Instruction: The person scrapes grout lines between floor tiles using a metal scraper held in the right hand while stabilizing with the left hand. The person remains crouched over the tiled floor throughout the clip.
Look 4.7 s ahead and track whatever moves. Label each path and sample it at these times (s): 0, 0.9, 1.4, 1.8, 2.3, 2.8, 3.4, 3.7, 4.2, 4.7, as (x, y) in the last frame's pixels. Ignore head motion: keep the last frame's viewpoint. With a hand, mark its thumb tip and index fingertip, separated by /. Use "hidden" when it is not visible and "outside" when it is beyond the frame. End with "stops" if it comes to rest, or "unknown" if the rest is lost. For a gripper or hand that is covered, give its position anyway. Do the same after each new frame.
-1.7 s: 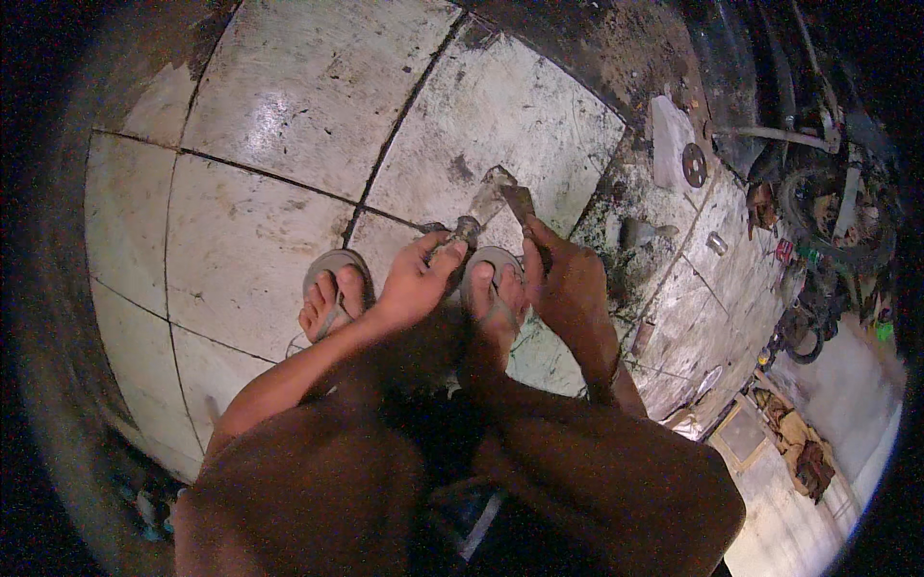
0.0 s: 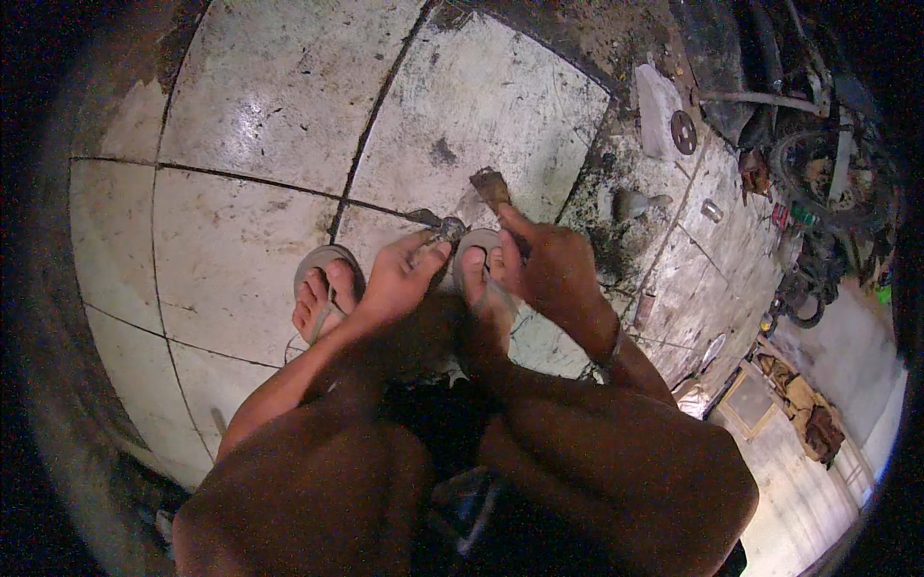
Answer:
grimy putty knife with metal collar: (452, 229) (449, 222) (450, 225) (454, 206) (469, 210) (409, 188) (415, 205) (419, 213) (404, 199) (404, 211)
rusty brown flat scraper: (504, 211) (481, 219) (504, 211) (558, 175) (530, 174) (506, 168) (472, 172) (457, 198) (507, 161) (453, 194)
left hand: (445, 247)/(442, 243) (446, 237)/(432, 228) (449, 241)/(434, 229) (449, 231)/(434, 212) (465, 235)/(466, 200) (420, 218)/(395, 179) (421, 239)/(401, 201) (419, 244)/(402, 208) (420, 230)/(401, 205) (410, 224)/(388, 225)
right hand: (517, 225)/(520, 198) (492, 244)/(491, 212) (504, 231)/(511, 195) (576, 189)/(561, 166) (537, 190)/(538, 160) (499, 205)/(496, 164) (473, 214)/(465, 180) (477, 208)/(467, 180) (513, 188)/(504, 156) (465, 225)/(450, 185)

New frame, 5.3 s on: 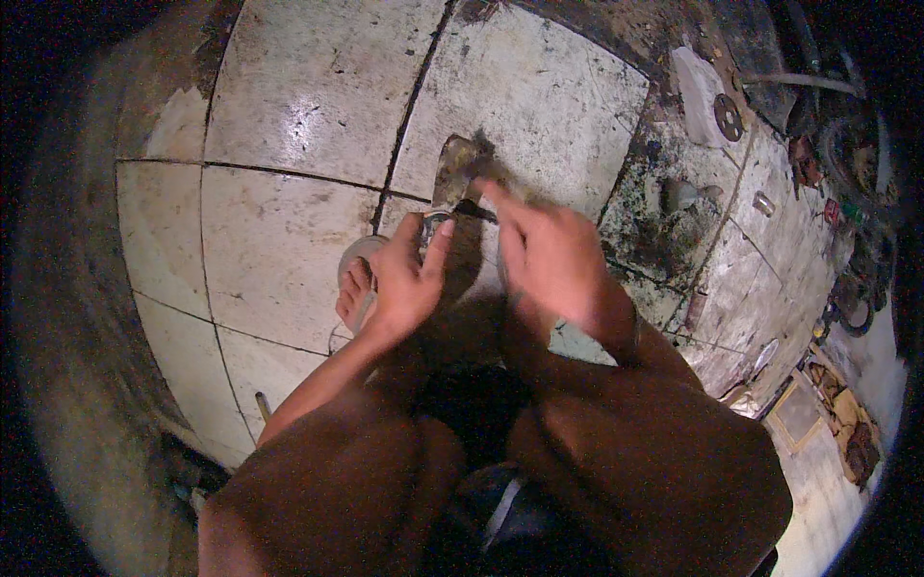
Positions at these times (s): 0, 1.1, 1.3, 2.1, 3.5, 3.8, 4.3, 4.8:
grimy putty knife with metal collar: (440, 211) (453, 213) (454, 223) (455, 228) stops
rusty brown flat scraper: (497, 190) (550, 146) (551, 179) (504, 201) (523, 206) (508, 198) (503, 192) (498, 192)
left hand: (445, 225)/(425, 230) (456, 223)/(437, 229) (460, 229)/(448, 243) (464, 231)/(446, 236) (465, 234)/(462, 247) stops
right hand: (506, 208)/(489, 172) (549, 176)/(548, 134) (547, 192)/(550, 159) (497, 221)/(490, 189) (513, 210)/(508, 168) (504, 223)/(489, 188) (488, 217)/(480, 188) (486, 215)/(479, 186)

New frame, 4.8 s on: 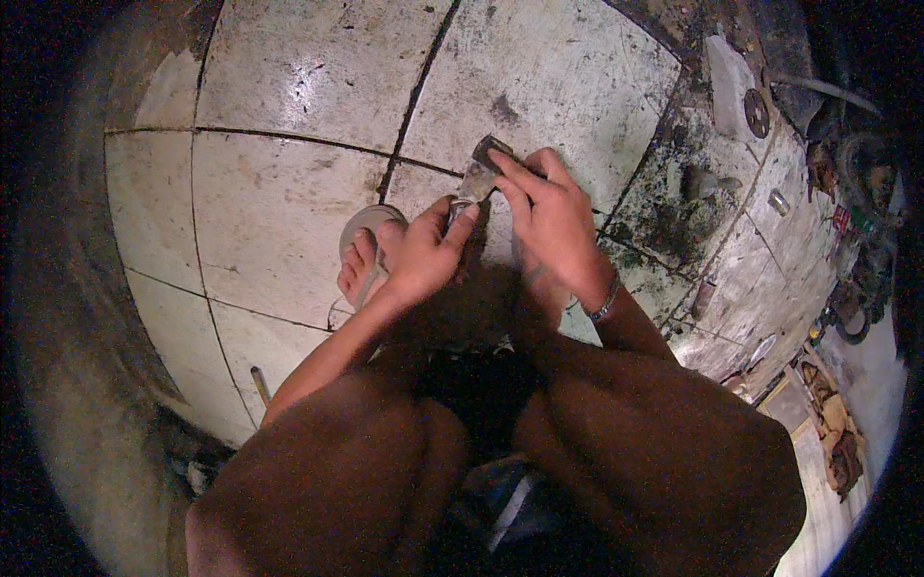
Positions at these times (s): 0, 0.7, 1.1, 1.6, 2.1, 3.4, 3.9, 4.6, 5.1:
rusty brown flat scraper: (518, 164) (521, 183) (522, 172) (520, 171) (557, 180) (530, 172) (530, 179) (518, 182) (537, 139)
left hand: (474, 209)/(468, 220) (475, 213)/(462, 219) (472, 215)/(455, 218) (472, 215)/(460, 221) (477, 222)/(467, 231) (477, 221)/(456, 213) stops
right hand: (504, 188)/(498, 157) (512, 195)/(505, 168) (505, 193)/(499, 164) (501, 195)/(495, 162) (547, 194)/(546, 151) (516, 214)/(499, 171) (520, 208)/(506, 169) (516, 207)/(502, 167) (534, 168)/(526, 132)

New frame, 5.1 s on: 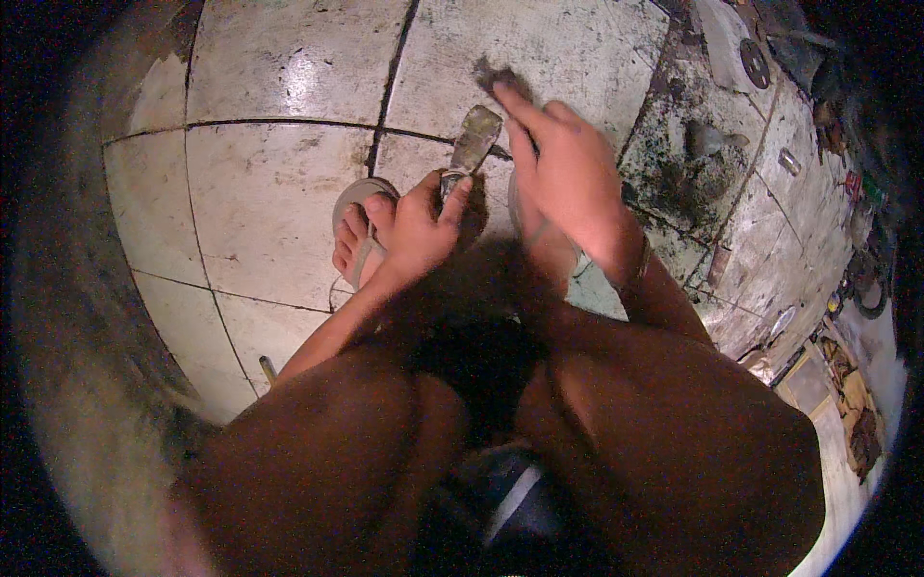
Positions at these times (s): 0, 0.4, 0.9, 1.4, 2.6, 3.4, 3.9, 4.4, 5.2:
grimy putty knife with metal collar: (458, 173) (460, 174) (460, 174) (460, 178) (570, 56) outside outside outside (406, 137)
rusty brown flat scraper: (523, 97) (503, 154) (511, 130) (543, 140) (572, 94) hidden hidden hidden (600, 123)
left hand: (466, 180)/(449, 179) (470, 182)/(458, 185) (475, 189)/(451, 181) (471, 185)/(459, 187) (429, 234)/(409, 229) (561, 38)/(548, 22) (564, 24)/(558, 6) (577, 26)/(576, 2) (476, 201)/(440, 207)
right hand: (523, 127)/(511, 91) (506, 182)/(488, 148) (509, 150)/(499, 117) (542, 161)/(535, 124) (552, 43)/(533, 9) outside outside outside (606, 123)/(615, 92)

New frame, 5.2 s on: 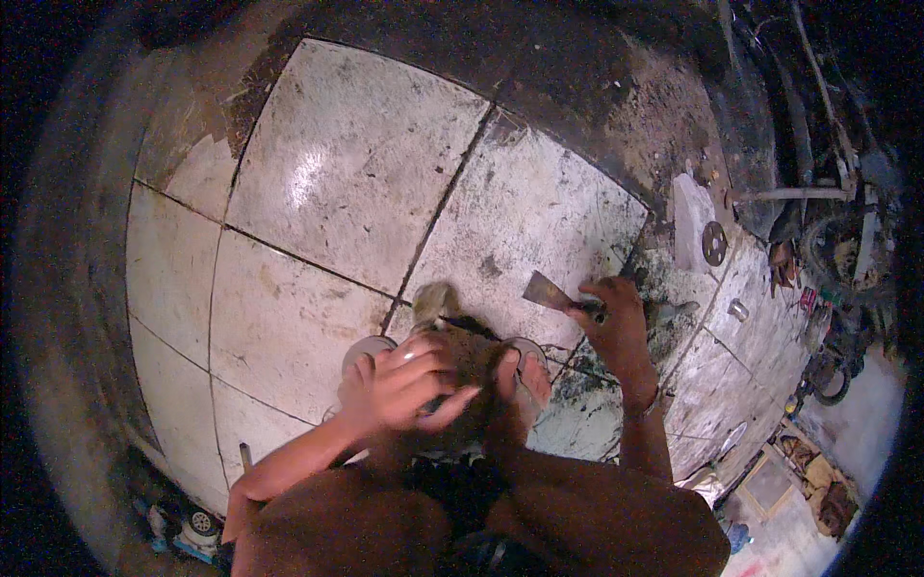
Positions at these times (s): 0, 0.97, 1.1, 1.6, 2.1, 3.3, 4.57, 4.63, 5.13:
grimy putty knife with metal collar: (426, 326) (375, 376) (389, 402) (385, 407) (386, 411) stops
rusty brown flat scraper: (572, 306) (566, 156) (535, 191) (545, 156) (535, 166) (563, 166) (551, 178) stops
left hand: (471, 385)/(445, 387) (309, 333)/(332, 350) (337, 348)/(348, 372) (365, 355)/(367, 379) stops
right hand: (576, 309)/(588, 282) (566, 155)/(583, 141) (543, 172)/(554, 161) (552, 142)/(559, 139) (548, 145)/(559, 144) (567, 156)/(584, 152) (570, 194)/(564, 168) (567, 193)/(560, 167) (548, 198)/(553, 166)

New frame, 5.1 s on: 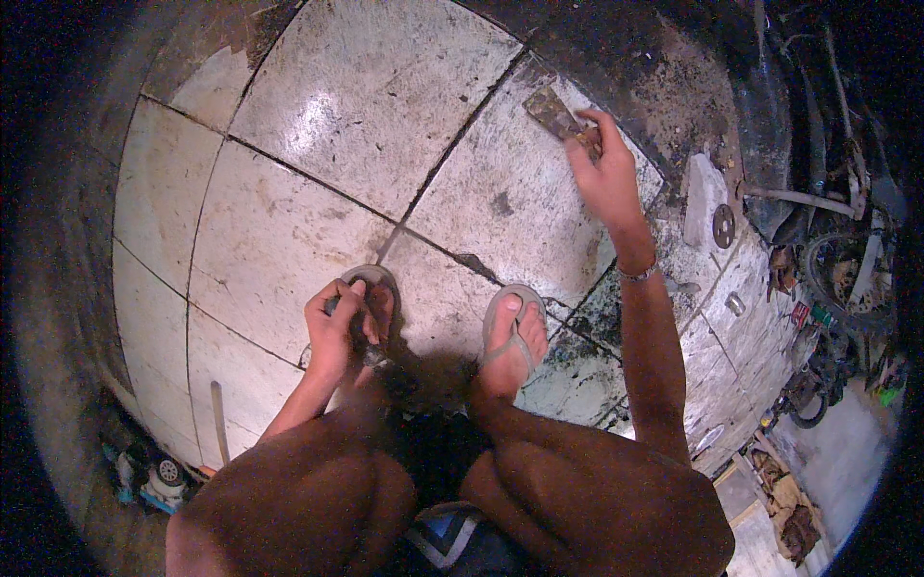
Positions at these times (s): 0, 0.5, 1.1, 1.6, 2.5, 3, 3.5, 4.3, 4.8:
rusty brown flat scraper: (572, 130) (563, 132) (555, 117) (556, 120) (546, 130) (579, 97) (581, 93) (581, 95) (589, 92)
right hand: (569, 147)/(577, 117) (562, 136)/(553, 107) (546, 128)/(545, 88) (544, 130)/(541, 93) (550, 130)/(547, 93) (569, 105)/(580, 72) stops

